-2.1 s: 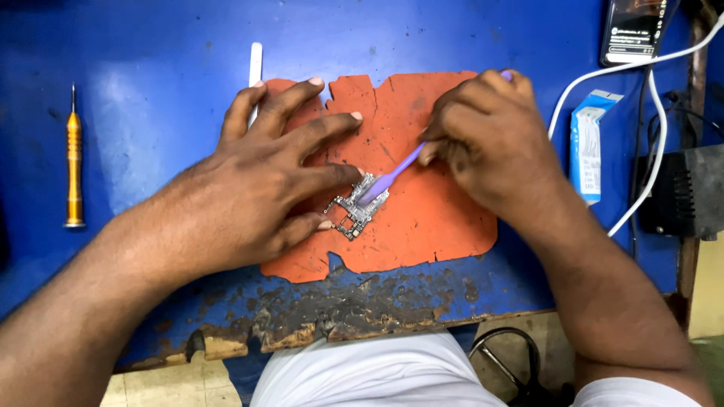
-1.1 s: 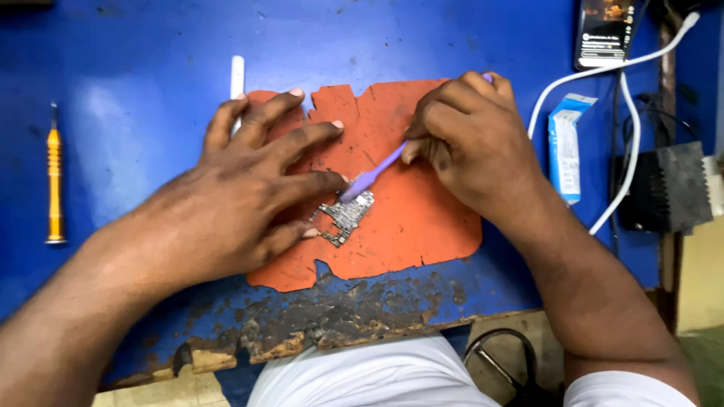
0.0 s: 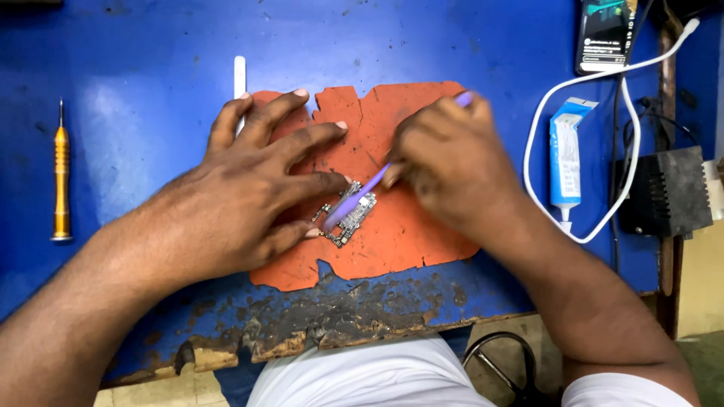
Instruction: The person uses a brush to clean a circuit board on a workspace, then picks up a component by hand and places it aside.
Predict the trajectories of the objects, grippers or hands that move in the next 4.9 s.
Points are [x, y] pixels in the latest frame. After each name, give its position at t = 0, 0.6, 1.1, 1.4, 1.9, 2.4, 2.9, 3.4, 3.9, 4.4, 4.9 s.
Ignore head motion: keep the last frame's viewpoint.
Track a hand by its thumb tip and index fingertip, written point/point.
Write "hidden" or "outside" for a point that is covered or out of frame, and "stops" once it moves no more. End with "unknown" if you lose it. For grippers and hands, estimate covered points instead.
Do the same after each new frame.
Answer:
purple toothbrush: [374, 181] [390, 180] [374, 202] [378, 194] [383, 192] [405, 173] [383, 192] [389, 185] [395, 176] [378, 184] [388, 169]
right hand: [400, 165]/[410, 157] [402, 172]/[415, 162] [397, 185]/[405, 176] [407, 177]/[409, 171] [402, 178]/[413, 169] [415, 162]/[427, 155] [407, 175]/[417, 166] [406, 171]/[419, 161] [408, 170]/[417, 160] [401, 165]/[414, 156] [401, 162]/[413, 153]

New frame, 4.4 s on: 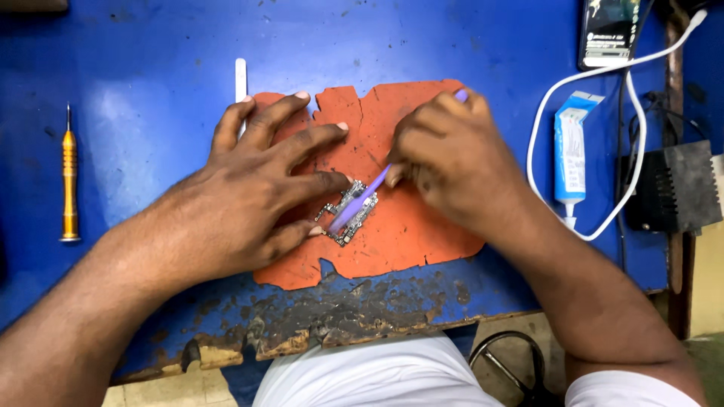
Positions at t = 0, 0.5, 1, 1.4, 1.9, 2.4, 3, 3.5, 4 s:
purple toothbrush: [377, 183] [386, 168] [371, 183] [383, 175] [397, 156] [404, 138] [396, 143] [386, 170] [378, 183]
left hand: [310, 230]/[338, 186] [305, 233]/[340, 188] [311, 231]/[343, 186] [317, 233]/[347, 186] [310, 228]/[343, 186] [306, 128]/[315, 109] [329, 243]/[328, 172] [309, 221]/[319, 184] [307, 215]/[327, 180]
right hand: [400, 164]/[412, 155] [400, 161]/[411, 152] [397, 167]/[405, 160] [404, 161]/[412, 157] [407, 149]/[429, 129] [412, 134]/[433, 113] [405, 137]/[428, 118] [394, 169]/[411, 150] [390, 174]/[405, 160]

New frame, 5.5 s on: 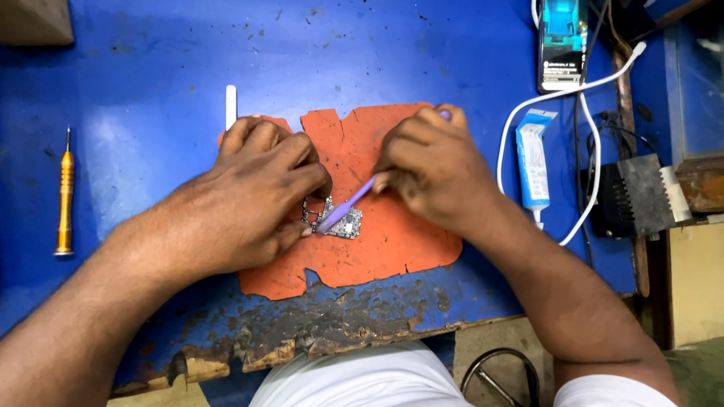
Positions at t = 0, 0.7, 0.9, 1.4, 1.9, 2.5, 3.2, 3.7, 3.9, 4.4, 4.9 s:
purple toothbrush: [363, 190] [363, 195] [367, 192] [369, 188] [362, 199] [377, 173] [364, 200] [377, 187] [362, 202] [377, 193] [364, 199]
small phone circuit board: [335, 219] [333, 220] [337, 219] [335, 218] [342, 204] [341, 208] [339, 216] stops
left hand: [295, 226]/[321, 183] [300, 229]/[319, 193] [302, 226]/[320, 191] [298, 221]/[316, 193] [302, 234]/[311, 195] [319, 231]/[329, 179] [309, 236]/[320, 197] [299, 229]/[321, 198] [296, 225]/[321, 195] [303, 231]/[324, 196] [302, 227]/[324, 197]
right hand: [370, 188]/[384, 176] [371, 190]/[383, 179] [377, 188]/[388, 176] [383, 181]/[397, 173] [374, 194]/[387, 179] [391, 165]/[411, 153] [377, 191]/[392, 176] [387, 181]/[399, 168] [382, 188]/[392, 176] [389, 185]/[399, 173] [382, 187]/[394, 175]

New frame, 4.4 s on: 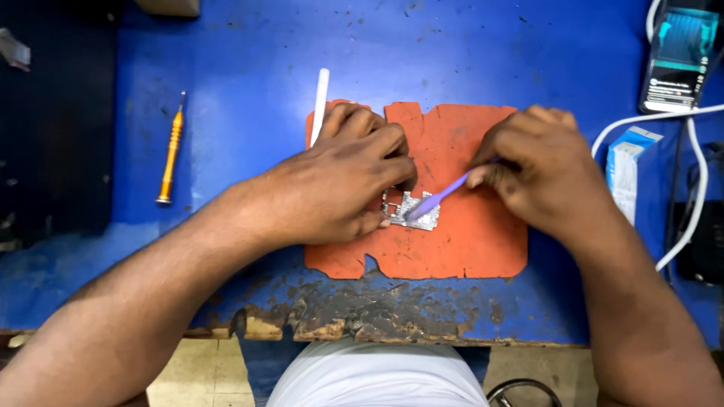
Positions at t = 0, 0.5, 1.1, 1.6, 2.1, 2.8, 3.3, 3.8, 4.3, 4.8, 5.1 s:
purple toothbrush: [450, 188] [435, 192] [447, 184] [436, 188] [455, 178] [445, 190] [435, 203] [452, 186] [429, 205] [459, 177] [457, 181]
left hand: [374, 216]/[399, 184] [373, 212]/[400, 185] [371, 214]/[401, 186] [371, 216]/[401, 188] [369, 215]/[401, 188] [375, 220]/[399, 187] [373, 217]/[401, 186] [375, 219]/[398, 188] [374, 216]/[402, 185] [370, 216]/[399, 186] [383, 231]/[401, 180]
right hand: [464, 181]/[477, 169] [456, 182]/[472, 171] [461, 178]/[475, 166] [456, 178]/[474, 169] [466, 172]/[482, 163] [460, 184]/[474, 175] [456, 191]/[468, 179] [464, 180]/[477, 168] [453, 191]/[466, 177] [471, 172]/[484, 163] [468, 175]/[482, 165]

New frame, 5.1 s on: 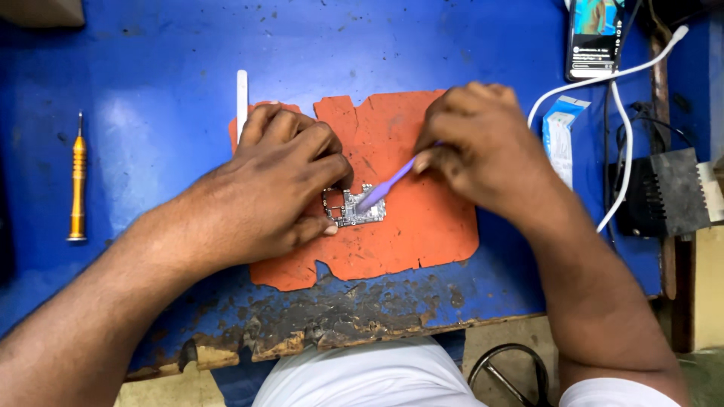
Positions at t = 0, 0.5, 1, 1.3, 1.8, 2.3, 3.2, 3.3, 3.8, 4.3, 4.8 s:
purple toothbrush: [399, 174] [381, 183] [392, 174] [389, 179] [393, 174] [378, 187] [415, 173] [405, 176] [383, 192] [389, 183] [398, 168]
left hand: [329, 234]/[340, 180] [325, 238]/[332, 185] [326, 240]/[337, 180] [323, 238]/[336, 182] [323, 235]/[340, 180] [323, 233]/[339, 179] [328, 213]/[338, 184] [326, 211]/[337, 184] [322, 212]/[342, 187] [326, 208]/[343, 186] [327, 206]/[344, 188]
right hand: [410, 167]/[421, 155] [403, 167]/[415, 156] [406, 164]/[418, 155] [406, 168]/[418, 158] [408, 165]/[420, 157] [401, 173]/[416, 162] [428, 164]/[438, 153] [421, 166]/[430, 155] [404, 178]/[416, 167] [409, 171]/[420, 159] [418, 156]/[428, 147]

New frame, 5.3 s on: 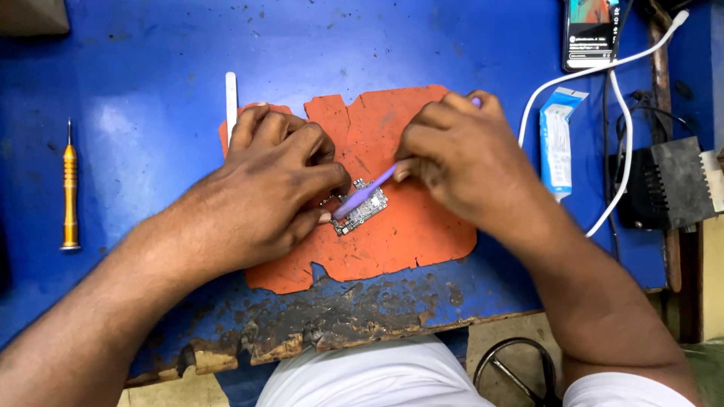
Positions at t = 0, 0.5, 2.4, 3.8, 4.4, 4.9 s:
purple toothbrush: [379, 181] [409, 167] [379, 137] [382, 149] [357, 179] [365, 165]
small phone circuit board: [356, 207] [363, 210] [331, 189] [331, 199] [332, 203] [324, 205]
left hand: [314, 211]/[332, 193] [325, 210]/[343, 190] [314, 207]/[321, 189] [300, 200]/[319, 184] [299, 206]/[321, 181] [287, 204]/[308, 186]
right hand: [400, 166]/[410, 160] [420, 159]/[431, 148] [403, 125]/[410, 116] [388, 145]/[398, 126] [375, 161]/[380, 143] [378, 152]/[385, 139]

